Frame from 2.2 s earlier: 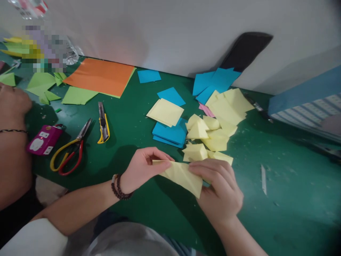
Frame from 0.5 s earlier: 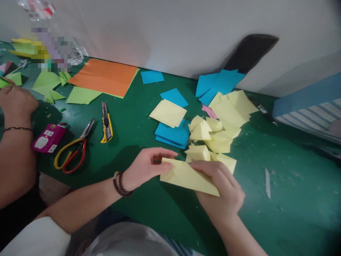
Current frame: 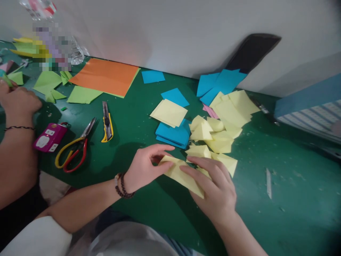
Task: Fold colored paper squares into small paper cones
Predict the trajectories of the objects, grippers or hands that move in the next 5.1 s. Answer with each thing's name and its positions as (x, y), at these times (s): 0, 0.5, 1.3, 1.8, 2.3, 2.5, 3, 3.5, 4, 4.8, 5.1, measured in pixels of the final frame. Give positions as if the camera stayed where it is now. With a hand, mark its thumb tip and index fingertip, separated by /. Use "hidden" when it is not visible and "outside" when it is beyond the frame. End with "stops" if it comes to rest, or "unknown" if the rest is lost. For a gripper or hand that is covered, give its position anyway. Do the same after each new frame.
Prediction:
pale yellow folded paper: (181, 174) (185, 170) (181, 180) (179, 174) (178, 176) (178, 177) (179, 180) (176, 186) (173, 188) (175, 186) (169, 180)
left hand: (173, 163)/(175, 149) (183, 178)/(183, 154) (177, 170)/(180, 162) (168, 164)/(174, 158) (169, 162)/(176, 157) (171, 163)/(177, 158) (174, 168)/(181, 164) (177, 169)/(180, 169) (176, 167)/(177, 167) (177, 169)/(177, 163) (172, 170)/(172, 166)
right hand: (189, 173)/(182, 167) (191, 167)/(187, 165) (181, 166)/(180, 166) (186, 166)/(182, 161) (183, 168)/(180, 161) (184, 168)/(182, 163) (187, 169)/(180, 164) (182, 170)/(179, 167) (180, 169)/(181, 171) (180, 170)/(180, 170) (183, 170)/(182, 172)

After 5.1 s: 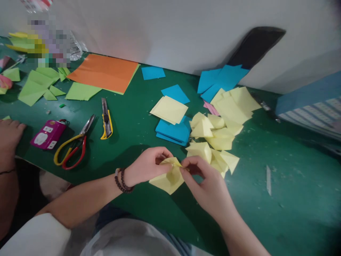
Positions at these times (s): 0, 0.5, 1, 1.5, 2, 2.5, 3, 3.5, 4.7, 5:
pale yellow folded paper: (169, 177) (170, 178) (173, 176) (171, 173) (169, 171) (181, 160) (175, 168) (176, 174) (171, 164) (169, 163)
left hand: (172, 167)/(172, 163) (161, 169)/(174, 168) (175, 165)/(175, 162) (170, 167)/(177, 162) (173, 168)/(177, 160) (183, 177)/(182, 154) (169, 167)/(176, 163) (175, 165)/(180, 168) (170, 165)/(177, 165) (168, 164)/(176, 162)
right hand: (183, 167)/(182, 168) (184, 171)/(181, 173) (181, 167)/(181, 163) (182, 165)/(178, 166) (182, 167)/(181, 171) (188, 163)/(192, 152) (182, 166)/(183, 162) (189, 167)/(181, 166) (178, 169)/(178, 163) (178, 169)/(176, 162)

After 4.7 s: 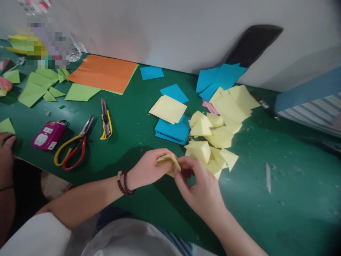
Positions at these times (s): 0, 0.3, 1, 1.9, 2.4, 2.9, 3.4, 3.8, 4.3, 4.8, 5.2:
pale yellow folded paper: (170, 163) (168, 162) (169, 163) (170, 167) (174, 163) (178, 167) (179, 168) (179, 170) (178, 164) (179, 167) (179, 167)
left hand: (169, 164)/(176, 164) (167, 163)/(175, 161) (170, 161)/(175, 158) (169, 169)/(173, 165) (175, 152)/(179, 162) (173, 167)/(176, 168) (174, 174)/(176, 173) (179, 185)/(182, 175) (180, 174)/(190, 153) (180, 174)/(189, 156) (177, 165)/(185, 161)
right hand: (177, 168)/(177, 162) (177, 168)/(175, 161) (176, 167)/(175, 160) (182, 168)/(177, 159) (184, 167)/(178, 167) (191, 170)/(182, 170) (195, 169)/(186, 175) (184, 177)/(185, 173) (187, 165)/(186, 151) (185, 165)/(184, 149) (183, 166)/(182, 148)

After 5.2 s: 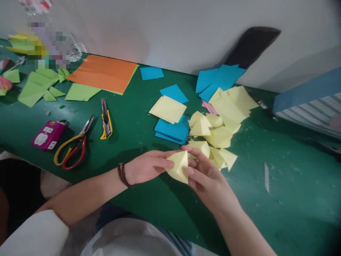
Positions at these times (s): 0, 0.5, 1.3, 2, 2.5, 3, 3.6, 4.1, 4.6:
pale yellow folded paper: (179, 166) (177, 164) (207, 173) stops
pale yellow paper square: (168, 110) (168, 110) (168, 110) (168, 110) (172, 107) (171, 172) (168, 180) (166, 178) (166, 178)
left hand: (177, 164)/(185, 161) (175, 154)/(181, 156) (164, 137)/(170, 142) (162, 137)/(165, 136) (163, 115)/(164, 124) (156, 173)/(157, 179) (156, 186)/(159, 180) (155, 181)/(162, 176) (154, 179)/(161, 173)
right hand: (183, 165)/(182, 148) (188, 166)/(189, 147) (218, 154)/(221, 140) (211, 151)/(213, 140) (207, 156)/(204, 152) (187, 174)/(174, 166) (180, 187)/(176, 176) (177, 182)/(171, 175) (177, 181)/(171, 173)

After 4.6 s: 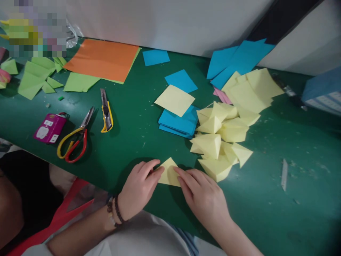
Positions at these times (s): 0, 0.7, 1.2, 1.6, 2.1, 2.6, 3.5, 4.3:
pale yellow paper square: (169, 174) (170, 174) (173, 179) (172, 178) (171, 178) (171, 178) (165, 172) (161, 174)
left hand: (157, 174)/(164, 168) (159, 177)/(164, 169) (158, 177)/(163, 169) (158, 178)/(163, 168) (153, 173)/(163, 170) (154, 171)/(162, 171) (146, 167)/(161, 170) (155, 187)/(154, 183)
right hand: (182, 177)/(175, 168) (183, 180)/(179, 171) (163, 212)/(159, 197) (173, 211)/(175, 197) (194, 196)/(194, 194) (150, 180)/(150, 185) (193, 193)/(187, 183) (175, 179)/(169, 172)

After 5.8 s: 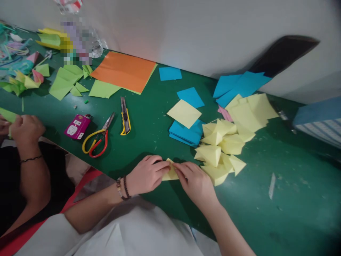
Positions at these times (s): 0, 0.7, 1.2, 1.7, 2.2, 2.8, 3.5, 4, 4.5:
pale yellow paper square: (170, 171) (175, 171) (174, 172) (172, 171) (175, 172) (174, 171) (174, 173) (168, 175) (169, 185)
left hand: (164, 175)/(171, 169) (166, 175)/(170, 169) (166, 176)/(170, 169) (162, 171)/(169, 169) (160, 169)/(169, 168) (156, 184)/(169, 168) (153, 185)/(169, 169) (155, 170)/(171, 164) (157, 170)/(160, 179)
right hand: (177, 168)/(173, 165) (174, 198)/(170, 191) (191, 189)/(190, 184) (187, 180)/(187, 180) (158, 183)/(156, 189) (163, 197)/(163, 197) (200, 190)/(202, 189) (181, 186)/(183, 180) (185, 199)/(172, 188)

